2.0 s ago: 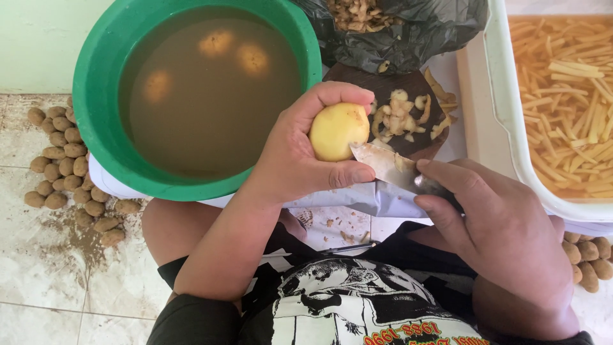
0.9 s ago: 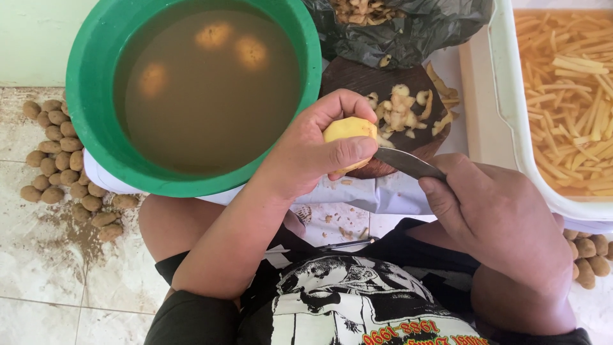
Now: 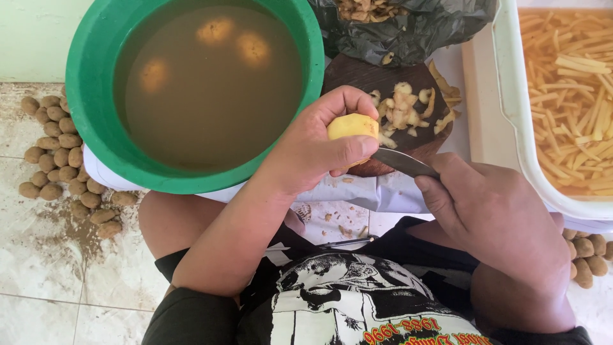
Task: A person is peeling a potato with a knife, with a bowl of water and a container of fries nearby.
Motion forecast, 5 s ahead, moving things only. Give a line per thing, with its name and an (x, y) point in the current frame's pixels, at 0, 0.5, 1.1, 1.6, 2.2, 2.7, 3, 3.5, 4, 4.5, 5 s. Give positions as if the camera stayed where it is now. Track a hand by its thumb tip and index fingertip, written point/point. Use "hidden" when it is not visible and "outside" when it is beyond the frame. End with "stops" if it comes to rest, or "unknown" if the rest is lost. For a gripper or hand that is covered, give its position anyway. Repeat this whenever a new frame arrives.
yellow partly peeled potato: (353, 138) (350, 136) (340, 119) (383, 123) (374, 126) (365, 116) (365, 109) (374, 133) (371, 114) (371, 131) (364, 122)
kitchen knife with dark handle: (420, 169) (414, 165) (412, 163) (444, 133) (437, 104) (400, 138) (383, 141) (389, 122) (389, 145) (389, 122) (374, 158)
left hand: (372, 144)/(372, 123) (357, 118)/(368, 116) (354, 112)/(353, 100) (387, 130)/(387, 102) (399, 153)/(383, 99) (383, 136)/(375, 86) (394, 137)/(371, 85) (400, 144)/(386, 114) (399, 144)/(366, 92) (383, 134)/(375, 108) (392, 142)/(352, 112)
right hand: (426, 186)/(433, 162) (422, 179)/(429, 167) (425, 177)/(427, 163) (406, 131)/(405, 140) (429, 127)/(432, 105) (412, 165)/(421, 135) (397, 165)/(407, 137) (395, 154)/(406, 115) (402, 169)/(422, 120) (403, 151)/(409, 111) (387, 182)/(401, 133)

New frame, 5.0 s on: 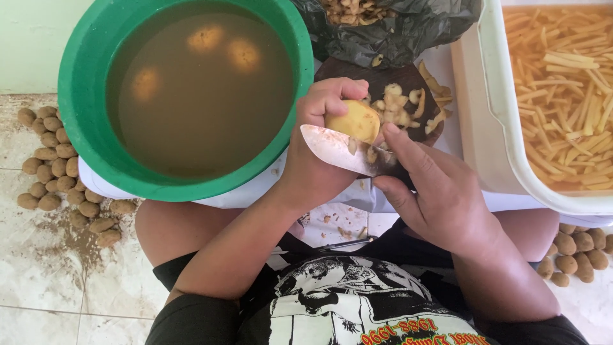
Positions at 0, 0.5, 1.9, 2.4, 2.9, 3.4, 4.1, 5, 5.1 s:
yellow partly peeled potato: (353, 123) (352, 126) (338, 117) (347, 118) (347, 118) (349, 113) (352, 121) (352, 132) (350, 134)
kitchen knife with dark handle: (366, 158) (383, 111) (405, 97) (407, 100) (411, 96) (383, 136) (366, 155) stops
left hand: (383, 141)/(341, 113) (381, 132)/(341, 116) (372, 132)/(324, 104) (375, 144)/(343, 98) (367, 147)/(341, 101) (367, 132)/(346, 93) (389, 152)/(345, 90) (383, 156)/(310, 99) (380, 148)/(310, 101)
right hand: (380, 182)/(391, 132) (401, 154)/(394, 110) (405, 125)/(421, 72) (394, 131)/(418, 90) (403, 129)/(431, 69) (395, 174)/(407, 135) (382, 176)/(384, 138) (377, 179)/(386, 142) (380, 182)/(394, 134)

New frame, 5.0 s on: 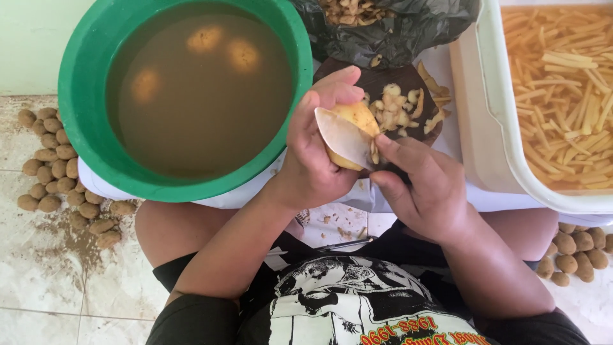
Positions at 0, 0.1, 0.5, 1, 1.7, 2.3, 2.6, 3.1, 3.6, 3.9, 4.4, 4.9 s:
yellow partly peeled potato: (351, 132) (349, 134) (343, 119) (341, 105) (317, 97) (330, 114) (334, 125) (344, 140) (335, 138) (318, 131) (315, 122) (317, 116)
kitchen knife with dark handle: (364, 151) (367, 152) (396, 93) (395, 89) (358, 148) (344, 157) (341, 157) (345, 153) (379, 100) (392, 81) (397, 70) (403, 76)
left hand: (382, 156)/(310, 100) (380, 148)/(309, 101) (362, 129)/(343, 95) (322, 105)/(335, 67) (275, 93)/(307, 58) (300, 120)/(324, 81) (324, 120)/(325, 101) (333, 137)/(339, 113) (317, 125)/(340, 101) (291, 125)/(317, 95) (286, 109)/(312, 84) (284, 98)/(313, 76)
right hand: (377, 179)/(386, 142) (380, 182)/(393, 134) (400, 133)/(424, 89) (401, 119)/(411, 81) (374, 171)/(377, 146) (361, 180)/(367, 158) (354, 185)/(367, 148) (353, 182)/(377, 143) (388, 145)/(386, 106) (391, 116)/(408, 70) (399, 108)/(404, 68) (407, 115)/(417, 76)

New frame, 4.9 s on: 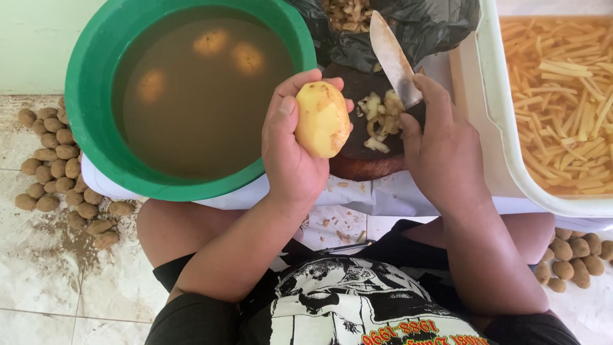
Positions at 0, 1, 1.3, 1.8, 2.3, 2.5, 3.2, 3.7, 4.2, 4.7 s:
yellow partly peeled potato: (322, 119) (340, 121) (330, 115) (329, 115) (340, 126) (341, 131) (347, 149) (352, 151) (341, 139) (336, 137)
kitchen knife with dark handle: (404, 81) (357, 145) (348, 162) (349, 157) (351, 150) (346, 156) (352, 160) (366, 138) (396, 84) (402, 97)
left hand: (291, 100)/(318, 80) (315, 107)/(332, 87) (296, 100)/(322, 81) (298, 112)/(315, 85) (318, 131)/(324, 99) (324, 127)/(334, 103) (338, 135)/(362, 120) (347, 123)/(363, 83) (326, 115)/(331, 61) (320, 109)/(331, 73)
right hand: (408, 119)/(418, 82) (373, 169)/(383, 146) (367, 182)/(379, 150) (366, 179)/(379, 144) (364, 176)/(380, 133) (362, 181)/(372, 150) (368, 186)/(379, 147) (380, 171)/(382, 138) (400, 124)/(409, 95) (410, 129)/(429, 68)

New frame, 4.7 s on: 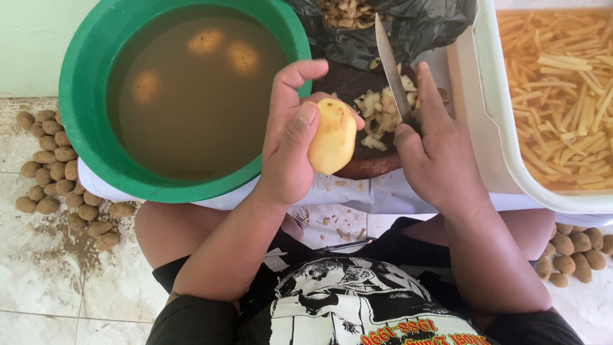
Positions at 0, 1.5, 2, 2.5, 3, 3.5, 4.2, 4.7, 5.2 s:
yellow partly peeled potato: (331, 136) (333, 126) (338, 135) (346, 141) (335, 120) (330, 109) (343, 137) (318, 113) (342, 141)
kitchen knife with dark handle: (398, 94) (344, 162) (343, 158) (387, 105) (405, 76) (362, 143) (363, 134) (354, 144) (357, 136)
left hand: (314, 108)/(326, 71) (297, 106)/(332, 94) (308, 114)/(341, 102) (333, 111)/(360, 109) (329, 99)/(333, 88) (303, 86)/(318, 80) (328, 110)/(342, 105) (282, 94)/(298, 89) (328, 125)/(330, 117)
right hand: (407, 126)/(425, 64) (363, 185)/(367, 158) (364, 183)/(370, 154) (394, 140)/(410, 102) (407, 118)/(425, 73) (376, 166)/(382, 140) (382, 163)/(392, 138) (370, 165)/(375, 145) (375, 167)/(386, 141)

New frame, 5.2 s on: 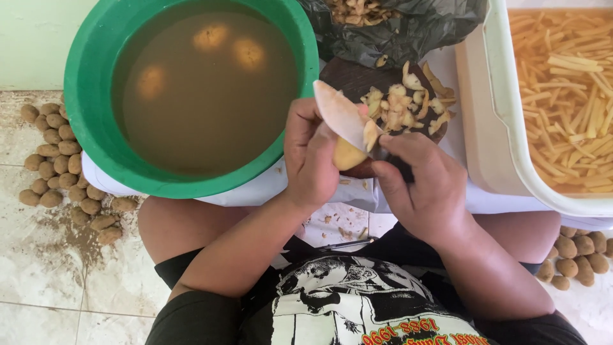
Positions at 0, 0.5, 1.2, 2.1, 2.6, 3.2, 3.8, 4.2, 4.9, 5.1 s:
yellow partly peeled potato: (348, 140) (338, 135) (333, 130) (339, 140) (346, 145) (322, 124) (339, 132) (343, 140) (353, 135) (356, 141)
kitchen knife with dark handle: (363, 135) (395, 100) (371, 159) (362, 171) (357, 150) (393, 92) (402, 103) (368, 160) (415, 101) (416, 100)
left hand: (334, 123)/(336, 115) (311, 117)/(321, 109) (296, 115)/(315, 116) (297, 128)/(318, 128) (314, 142)/(324, 135) (277, 94)/(322, 96) (312, 98)/(338, 94) (322, 98)/(350, 109) (380, 160)/(359, 102) (393, 167)/(371, 122)
right hand: (381, 166)/(392, 140) (399, 130)/(424, 77) (389, 182)/(396, 142) (373, 191)/(382, 147) (368, 185)/(387, 136) (397, 125)/(406, 83) (401, 147)/(420, 109) (382, 185)/(392, 152) (413, 133)/(444, 78) (414, 133)/(438, 80)

